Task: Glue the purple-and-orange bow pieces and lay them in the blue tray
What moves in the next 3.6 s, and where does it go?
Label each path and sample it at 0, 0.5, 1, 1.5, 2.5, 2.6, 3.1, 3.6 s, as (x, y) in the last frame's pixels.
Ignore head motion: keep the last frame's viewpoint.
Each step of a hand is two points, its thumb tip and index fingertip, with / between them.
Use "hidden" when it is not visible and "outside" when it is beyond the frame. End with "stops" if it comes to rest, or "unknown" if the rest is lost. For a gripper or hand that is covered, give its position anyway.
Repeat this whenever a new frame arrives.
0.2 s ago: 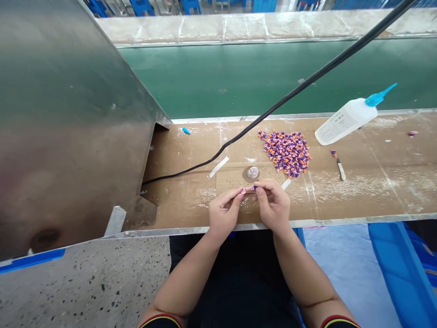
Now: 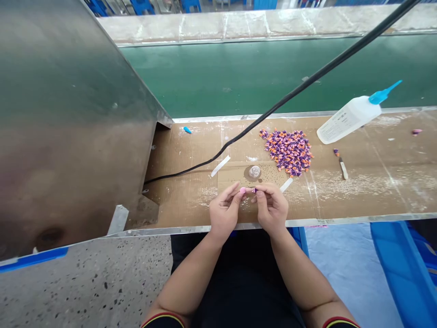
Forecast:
purple-and-orange bow piece: (253, 190) (250, 194) stops
left hand: (244, 191)/(242, 184) (249, 192)/(244, 190) (245, 191)/(243, 190) (240, 193)/(239, 194) (242, 196)/(245, 196) (242, 197)/(246, 195) (244, 200)/(244, 186) (244, 201)/(246, 189)
right hand: (258, 192)/(253, 190) (255, 195)/(249, 192) (254, 195)/(248, 194) (249, 196)/(244, 192) stops

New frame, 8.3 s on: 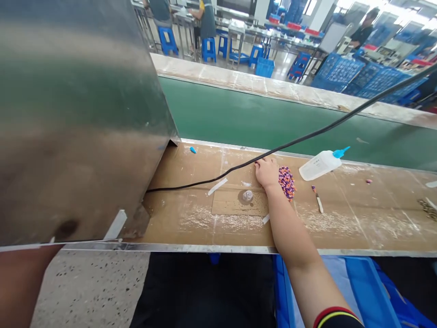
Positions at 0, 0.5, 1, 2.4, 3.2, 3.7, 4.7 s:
purple-and-orange bow piece: hidden (262, 166) (254, 192) (250, 198) (245, 215) (243, 215) (241, 214)
right hand: (256, 163)/(253, 163) (263, 168)/(258, 167) (256, 191)/(252, 194) (252, 200)/(247, 201) (248, 218)/(246, 218) (244, 218)/(243, 215) (243, 216)/(240, 213)

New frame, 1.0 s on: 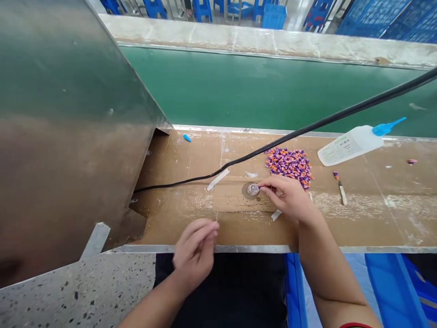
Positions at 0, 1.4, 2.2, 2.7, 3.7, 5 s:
purple-and-orange bow piece: (259, 188) (253, 198) (248, 219) (245, 218) (243, 216) (248, 216)
small pink plastic piece: hidden (235, 213) (237, 214) (240, 213) (241, 214) (245, 215)
right hand: (262, 187)/(257, 189) (256, 200)/(250, 202) (252, 222)/(249, 222) (247, 221)/(245, 220) (246, 219)/(242, 216) (248, 220)/(248, 219)

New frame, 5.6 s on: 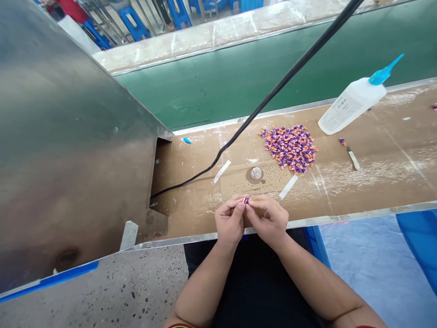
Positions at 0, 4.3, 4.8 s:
right hand: (248, 204)/(247, 205) (264, 163)/(264, 166) (262, 168)/(256, 171)

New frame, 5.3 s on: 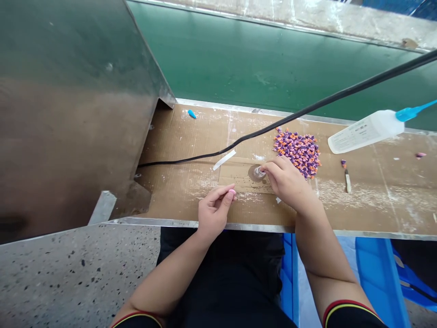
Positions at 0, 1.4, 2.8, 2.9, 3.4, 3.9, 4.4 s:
purple-and-orange bow piece: (261, 169) (256, 197) (252, 198) (251, 197) (252, 196) (254, 197) (256, 196)
small pink plastic piece: (232, 192) (247, 191) (247, 195) (248, 195) (248, 195) (252, 195) (254, 195)
left hand: (233, 192)/(236, 186) (247, 192)/(248, 192) (247, 194)/(245, 194) (248, 195)/(244, 195) (249, 196)/(249, 195) (250, 198)/(255, 196) (252, 201)/(257, 196)
right hand: (267, 170)/(258, 175) (259, 200)/(255, 197) (252, 202)/(251, 198) (253, 200)/(252, 197) (252, 199)/(251, 196) (254, 200)/(255, 199) (256, 200)/(254, 198)

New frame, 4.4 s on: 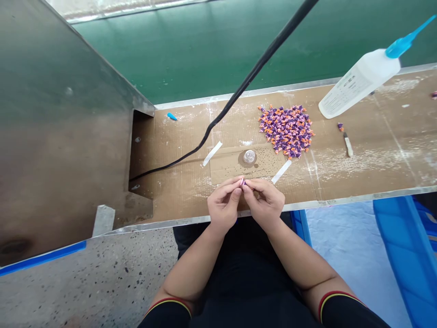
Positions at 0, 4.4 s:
right hand: (244, 185)/(241, 184) (257, 128)/(254, 132)

